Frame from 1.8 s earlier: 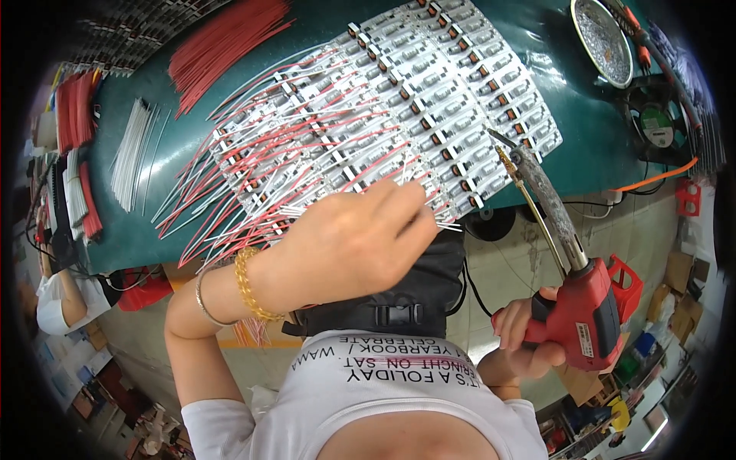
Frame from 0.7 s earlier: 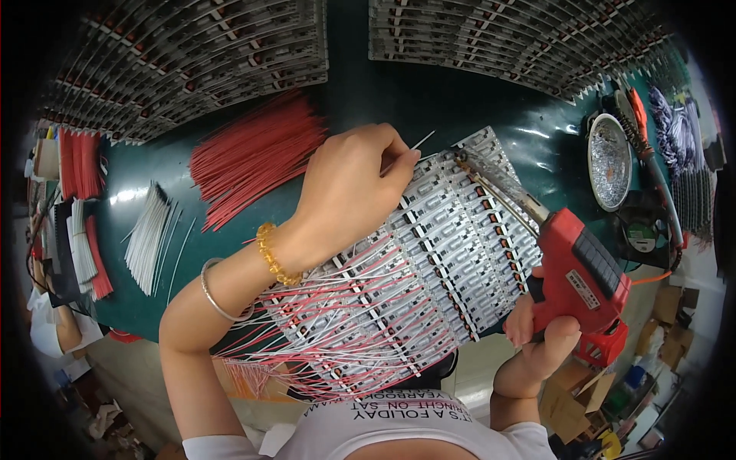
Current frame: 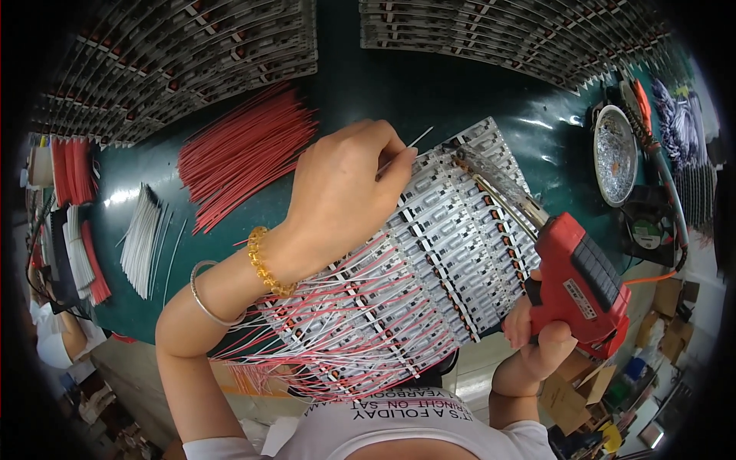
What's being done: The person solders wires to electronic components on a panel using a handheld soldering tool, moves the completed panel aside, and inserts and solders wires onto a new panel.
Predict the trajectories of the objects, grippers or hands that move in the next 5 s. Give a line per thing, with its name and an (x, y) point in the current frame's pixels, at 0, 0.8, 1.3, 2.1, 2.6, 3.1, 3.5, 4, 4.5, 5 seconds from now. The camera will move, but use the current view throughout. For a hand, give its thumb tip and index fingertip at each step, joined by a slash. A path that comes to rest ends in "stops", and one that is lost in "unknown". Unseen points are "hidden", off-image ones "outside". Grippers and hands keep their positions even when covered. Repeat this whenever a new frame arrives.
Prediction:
red soldering gun: (567, 258) (567, 259) (579, 274) (564, 267) (576, 278) (566, 283) (574, 288) (594, 303) (588, 302) (588, 304)
single white wire: (413, 144) (413, 142) (406, 182) (403, 182) (433, 166) (421, 192) (424, 191) (383, 167) stops
bunch of white wires: hidden hidden hidden hidden hidden hidden hidden hidden (147, 215) (224, 213)
left hand: (405, 155)/(389, 157) (405, 154)/(391, 156) (424, 177)/(411, 173) (421, 176)/(407, 173) (412, 172)/(414, 169) (424, 189)/(422, 188) (428, 184)/(424, 184) (247, 240)/(239, 217) (152, 230)/(147, 227) (220, 226)/(218, 233)
right hand: (565, 331)/(540, 268) (558, 337)/(539, 265) (570, 348)/(547, 277) (559, 342)/(538, 274) (566, 348)/(543, 278) (561, 351)/(535, 294) (563, 356)/(541, 288) (584, 355)/(567, 291) (573, 351)/(558, 295) (573, 355)/(553, 300)

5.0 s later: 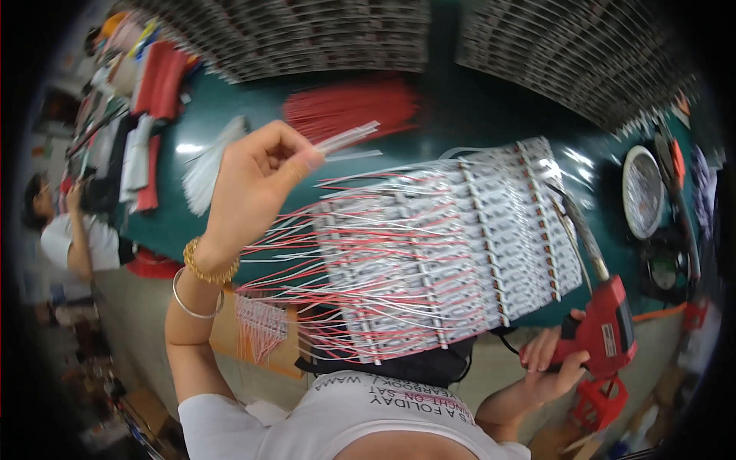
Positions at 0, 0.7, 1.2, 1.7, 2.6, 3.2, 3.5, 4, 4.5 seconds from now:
red soldering gun: (605, 310) (589, 306) (591, 308) (600, 325) (596, 330) (579, 320) (589, 326) (578, 326) (571, 320)
bunch of white wires: (322, 147) (468, 188) (469, 188) (491, 198) stops
left hand: (316, 156)/(309, 162) (475, 193)/(462, 189) (476, 194)/(464, 190) (487, 200)/(469, 203) (479, 204)/(474, 203) (491, 206)/(481, 207) stops
right hand: (587, 357)/(574, 307) (577, 361)/(558, 310) (570, 361)/(560, 307) (583, 376)/(568, 317) (579, 380)/(564, 322) (564, 367)/(547, 327) (566, 375)/(557, 323) (554, 376)/(550, 323) (552, 374)/(545, 318)

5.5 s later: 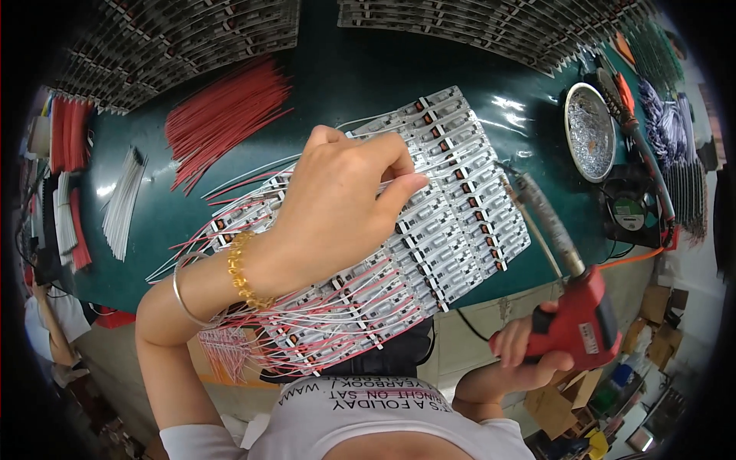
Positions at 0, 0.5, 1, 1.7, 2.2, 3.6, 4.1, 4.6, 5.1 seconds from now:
red soldering gun: (584, 304) (547, 293) (554, 305) (546, 321) (544, 321) (540, 330) (543, 334) (535, 333) (545, 333)
bunch of white wires: (416, 171) (415, 186) (417, 185) (406, 216) (407, 214) (418, 228) (420, 228) (418, 227) (427, 212)
left hand: (411, 184)/(391, 185) (410, 191)/(396, 195) (410, 191)/(397, 192) (400, 221)/(387, 225) (402, 219)/(389, 224) (409, 230)/(401, 232) (413, 229)/(406, 232) (413, 228)/(405, 230) (417, 218)/(412, 218)
right hand: (573, 369)/(548, 291) (540, 360)/(508, 305) (540, 365)/(521, 298) (527, 380)/(506, 318) (522, 377)/(507, 313) (526, 392)/(507, 323) (522, 386)/(505, 325) (512, 388)/(500, 327) (524, 388)/(508, 321)

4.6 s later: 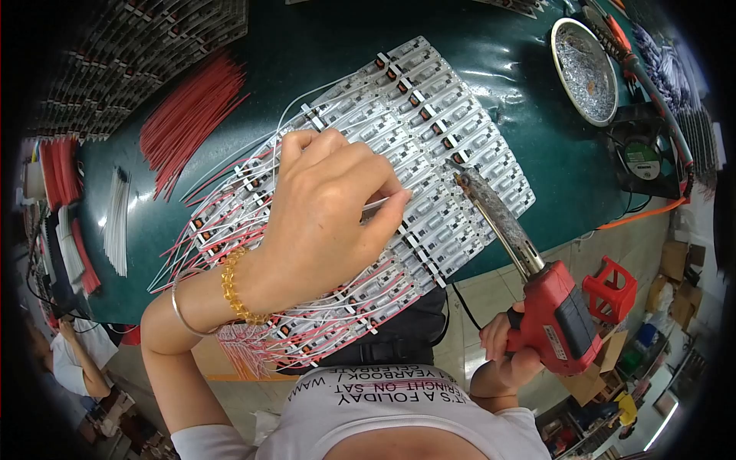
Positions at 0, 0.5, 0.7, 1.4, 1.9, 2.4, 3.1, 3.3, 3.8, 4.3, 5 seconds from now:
red soldering gun: (551, 301) (562, 300) (570, 308) (545, 312) (560, 315) (548, 318) (576, 299) (574, 281) (571, 285) (571, 318) (548, 331)
bunch of white wires: (398, 193) (400, 174) (433, 196) (424, 198) (421, 199) (431, 213) hidden hidden hidden hidden hidden
small bunch of white wires: hidden hidden hidden hidden hidden hidden hidden hidden (117, 206) (364, 216) (438, 220)
left hand: (393, 195)/(383, 198) (390, 183)/(383, 183) (421, 200)/(412, 202) (414, 202)/(405, 212) (418, 206)/(409, 211) (418, 216)/(414, 219) (387, 234)/(381, 223) (156, 207)/(149, 198) (119, 207)/(117, 214) (356, 224)/(340, 228) (428, 224)/(419, 231)
right hand: (528, 366)/(512, 296) (542, 367)/(520, 289) (552, 372)/(526, 295) (517, 374)/(513, 305) (544, 376)/(525, 301) (532, 378)/(513, 311) (564, 346)/(544, 275) (556, 335)/(539, 263) (559, 322)/(541, 273) (551, 374)/(534, 305) (521, 389)/(512, 323)

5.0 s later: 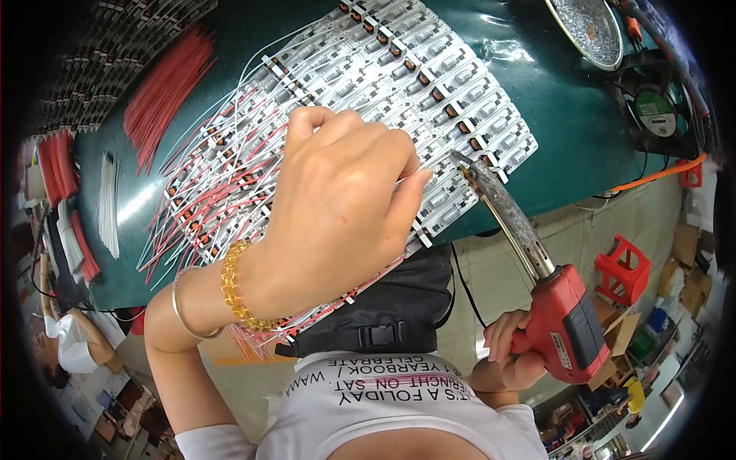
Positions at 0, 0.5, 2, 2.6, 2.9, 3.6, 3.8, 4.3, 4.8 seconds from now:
red soldering gun: (561, 307) (580, 310) (589, 327) (578, 330) (583, 312) (598, 269) (596, 271) (600, 258) (611, 271)
small bunch of white wires: (421, 169) (423, 164) (455, 194) (456, 200) hidden hidden hidden hidden hidden
bunch of red wires: hidden hidden hidden hidden hidden hidden hidden (162, 79) (197, 73)
left hand: (411, 175)/(398, 181) (411, 173)/(394, 182) (439, 202)/(423, 215) (436, 199)/(429, 214) (423, 193)/(414, 205) (174, 128)/(165, 115) (186, 102)/(187, 83) (158, 89)/(158, 85) (197, 81)/(197, 77)
right hand: (528, 375)/(519, 298) (554, 383)/(538, 292) (564, 392)/(547, 304) (551, 392)/(539, 313) (560, 378)/(544, 294) (581, 319)/(562, 253) (581, 319)/(562, 254) (585, 306)/(565, 248) (583, 332)/(570, 249)

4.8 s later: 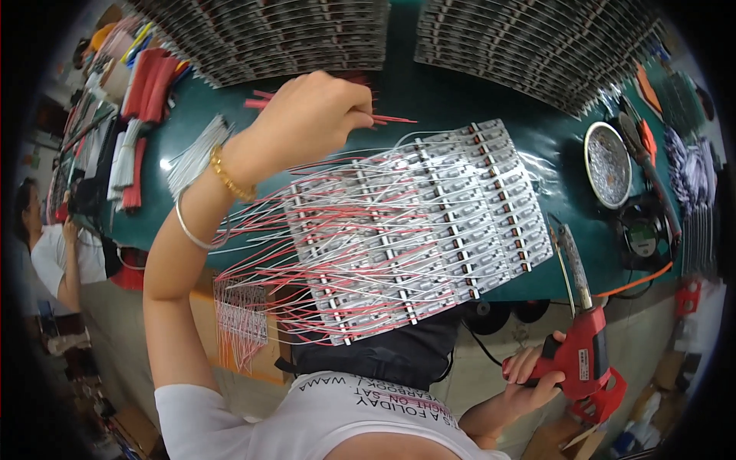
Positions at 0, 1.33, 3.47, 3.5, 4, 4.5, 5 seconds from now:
red soldering gun: (587, 339) (569, 237) (563, 249) (565, 251) (566, 269) (570, 270) (559, 268)
bunch of red wires: (362, 116) (414, 152) (430, 160) (430, 160) (433, 166) (447, 170) (454, 175)
left hand: (361, 122)/(359, 118) (429, 149)/(415, 153) (443, 156)/(431, 154) (443, 155)/(431, 154) (447, 164)/(440, 160) (453, 166)/(445, 163) (456, 167)/(451, 166)
right hand: (563, 378)/(560, 326) (559, 283)/(542, 252) (550, 302)/(537, 263) (551, 304)/(538, 264) (559, 319)/(540, 276) (563, 323)/(539, 276) (551, 318)/(528, 287)

